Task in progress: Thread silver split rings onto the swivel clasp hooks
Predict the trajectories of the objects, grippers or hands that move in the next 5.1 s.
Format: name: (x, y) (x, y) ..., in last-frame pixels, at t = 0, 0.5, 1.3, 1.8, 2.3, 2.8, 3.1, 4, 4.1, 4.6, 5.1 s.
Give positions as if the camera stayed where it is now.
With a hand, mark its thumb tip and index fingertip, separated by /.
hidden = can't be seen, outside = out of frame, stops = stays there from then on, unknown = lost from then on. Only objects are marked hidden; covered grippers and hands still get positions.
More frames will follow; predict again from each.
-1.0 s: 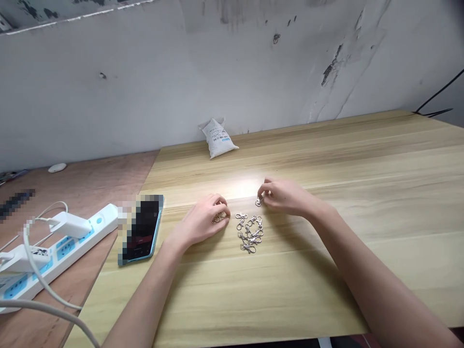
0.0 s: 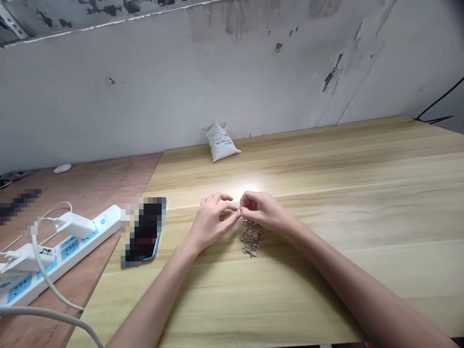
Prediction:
silver swivel clasp hook: (240, 208) (237, 204) (237, 202) (231, 207) (229, 203) (240, 205) (240, 201) (238, 204) (237, 202) (232, 203) (232, 205)
silver split ring: hidden (235, 204) (231, 203) (228, 207) (225, 202) (220, 206) (220, 202) (223, 204) (224, 204) (228, 202) (229, 205)
left hand: (239, 215)/(239, 214) (235, 208)/(237, 209) (228, 205)/(229, 209) (226, 207)/(227, 211) (223, 202)/(225, 205) (216, 206)/(217, 207) (217, 204)/(221, 202) (220, 204)/(221, 206) (220, 204)/(222, 206) (226, 203)/(231, 201) (226, 204)/(227, 206)
right hand: (242, 211)/(244, 212) (238, 207)/(242, 208) (241, 202)/(240, 206) (237, 212)/(230, 217) (232, 208)/(229, 210) (244, 202)/(242, 204) (245, 202)/(241, 200) (242, 205)/(242, 206) (241, 203)/(241, 206) (236, 205)/(234, 208) (236, 206)/(235, 209)

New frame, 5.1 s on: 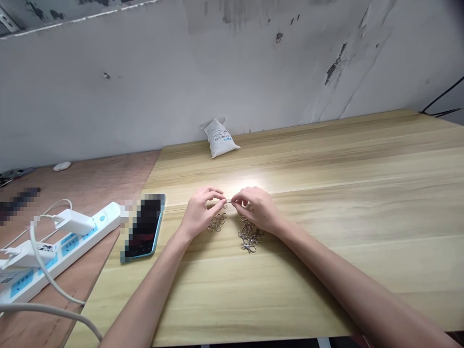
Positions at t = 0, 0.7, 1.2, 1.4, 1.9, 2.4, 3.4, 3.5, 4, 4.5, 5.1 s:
left hand: (224, 200)/(226, 202) (225, 205)/(230, 205) (230, 206)/(231, 208) (229, 203)/(230, 203) (230, 203)/(229, 204) (229, 200)/(228, 200) (232, 204)/(229, 206) (233, 204)/(230, 206) (230, 201)/(227, 200) (229, 205)/(230, 201) (221, 216)/(221, 213)
right hand: (235, 202)/(234, 205) (239, 200)/(237, 203) (233, 203)/(232, 203) (231, 206)/(230, 206) (232, 203)/(232, 203) (234, 200)/(234, 201) (232, 206)/(228, 202) (230, 209)/(224, 204) (233, 202)/(227, 204) (232, 207)/(228, 207) (236, 203)/(235, 206)

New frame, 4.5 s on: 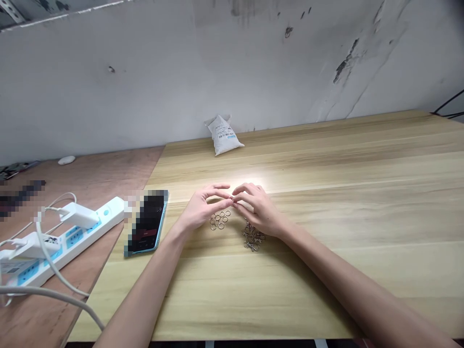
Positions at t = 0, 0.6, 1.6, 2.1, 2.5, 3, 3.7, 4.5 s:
left hand: (233, 204)/(234, 200) (224, 214)/(224, 211) (229, 204)/(234, 204) (229, 205)/(231, 204) (230, 206)/(231, 205) (231, 200)/(233, 202) (231, 198)/(228, 195) (228, 202)/(229, 193)
right hand: (235, 205)/(231, 206) (239, 202)/(238, 205) (238, 206)/(239, 209) (239, 207)/(239, 210) (239, 206)/(237, 202) (233, 202)/(232, 200) (236, 200)/(230, 201) (244, 194)/(244, 200)

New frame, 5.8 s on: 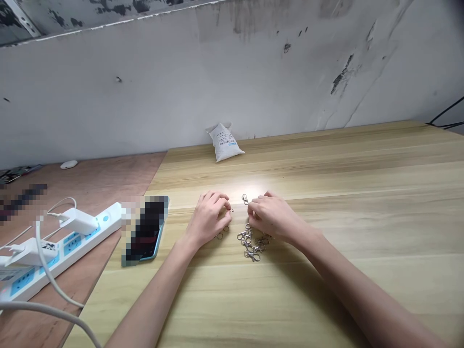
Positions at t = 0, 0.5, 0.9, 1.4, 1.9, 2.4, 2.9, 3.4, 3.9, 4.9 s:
silver swivel clasp hook: (248, 225) (248, 226) (248, 226) (244, 208) (241, 214) (235, 211) (235, 213) (235, 212) (235, 211) (235, 206)
right hand: (255, 214)/(255, 220) (251, 220)/(260, 231) (259, 228)/(256, 229) (247, 211)/(246, 213) (246, 210)/(246, 215) (241, 208)/(240, 212) (242, 209)/(241, 213) (242, 209)/(242, 212) (241, 208)/(239, 213) (238, 206)/(237, 210)

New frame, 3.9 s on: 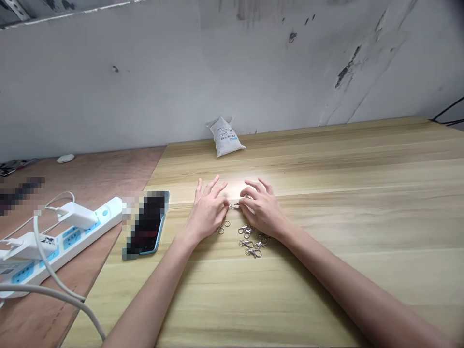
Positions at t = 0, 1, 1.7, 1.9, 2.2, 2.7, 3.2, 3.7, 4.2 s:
silver swivel clasp hook: (236, 206) (236, 200) (237, 198) (237, 203) (236, 202) (239, 200) (243, 197) stops
silver swivel clasp hook: (244, 230) (244, 230) (244, 230) (244, 230) (244, 230) (244, 230) (244, 230) (244, 229) (241, 221)
silver split ring: (231, 206) (233, 199) (233, 199) (232, 204) (231, 201) (234, 199) (240, 198) stops
left hand: (227, 205)/(227, 210) (230, 200)/(230, 203) (231, 201)/(232, 204) (231, 203)/(232, 208) (228, 200)/(229, 207) (230, 201)/(231, 204) (229, 218)/(229, 217) (232, 221)/(234, 221) (234, 211)/(232, 213)
right hand: (243, 203)/(240, 208) (239, 201)/(238, 205) (242, 200)/(240, 203) (242, 201)/(242, 207) (240, 203)/(239, 209) (242, 200)/(243, 205) (248, 197)/(243, 193) (247, 230)/(248, 232) (249, 218)/(252, 224)

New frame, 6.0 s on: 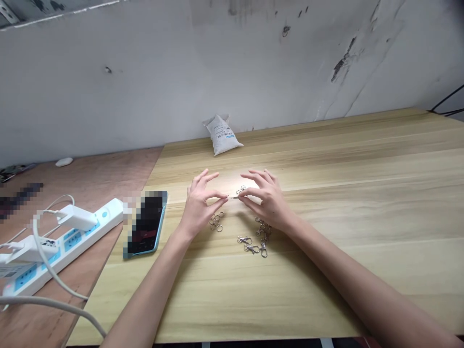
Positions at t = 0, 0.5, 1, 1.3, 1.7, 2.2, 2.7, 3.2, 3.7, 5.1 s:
silver swivel clasp hook: (235, 197) (235, 199) (233, 204) (232, 204) (232, 203) (232, 204) (231, 204) (231, 199) (235, 197) (245, 196)
silver split ring: (228, 197) (229, 201) (226, 204) (227, 204) (227, 203) (227, 204) (227, 204) (226, 197) (232, 195) (240, 195)
left hand: (226, 197)/(228, 199) (228, 202)/(227, 203) (224, 202)/(222, 206) (225, 202)/(223, 206) (225, 202)/(223, 205) (225, 202)/(224, 206) (225, 202)/(224, 206) (225, 196)/(224, 202) (232, 197)/(231, 200) (225, 214)/(225, 214)
right hand: (241, 196)/(240, 198) (241, 199)/(240, 202) (238, 201)/(239, 205) (237, 200)/(238, 204) (235, 201)/(238, 204) (235, 201)/(237, 204) (237, 201)/(241, 209) (239, 200)/(236, 204) (239, 201)/(238, 204) (255, 189)/(252, 192)

